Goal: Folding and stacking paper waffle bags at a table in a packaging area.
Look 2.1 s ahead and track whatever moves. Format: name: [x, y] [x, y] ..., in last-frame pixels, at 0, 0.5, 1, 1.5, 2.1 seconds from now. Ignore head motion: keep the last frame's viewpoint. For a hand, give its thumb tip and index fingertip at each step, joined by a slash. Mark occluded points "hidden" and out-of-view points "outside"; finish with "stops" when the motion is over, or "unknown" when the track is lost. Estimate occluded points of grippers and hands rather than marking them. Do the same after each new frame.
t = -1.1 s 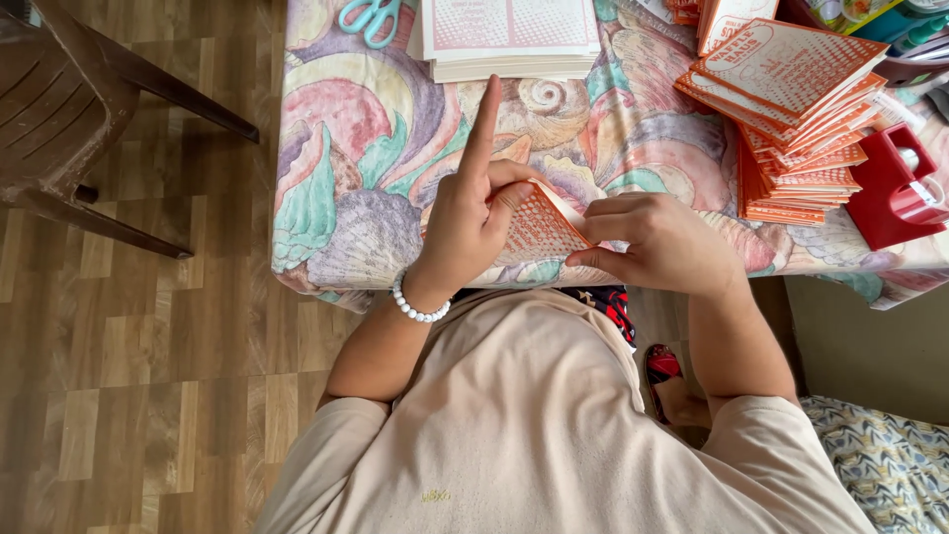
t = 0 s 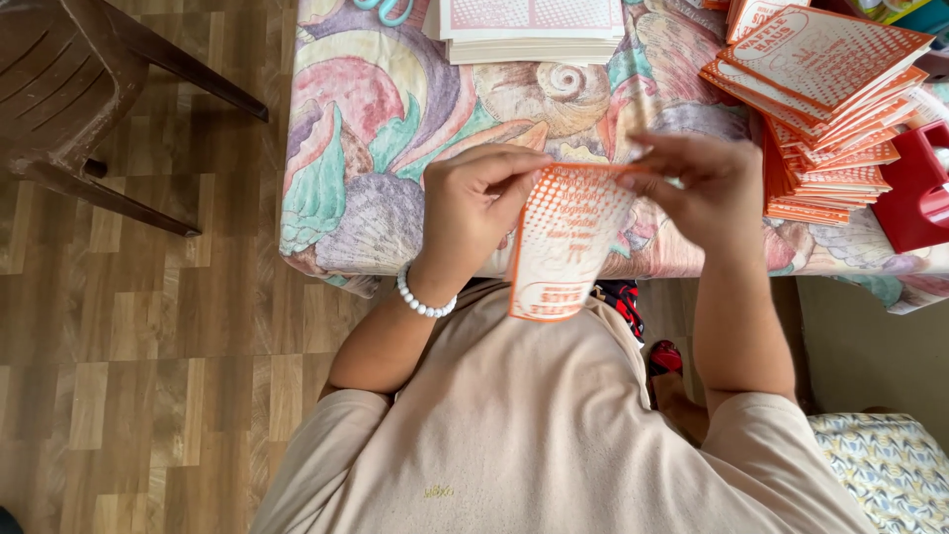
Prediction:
orange and white paper waffle bag: [565, 237] [568, 137] [565, 160] stops
left hand: [537, 165]/[549, 156] [508, 135]/[507, 118] [513, 186]/[522, 162] [516, 203]/[525, 164] [511, 209]/[521, 166]
right hand: [614, 170]/[632, 141] [518, 166]/[524, 153] [543, 201]/[543, 203] [558, 197]/[549, 201] [576, 199]/[563, 201]

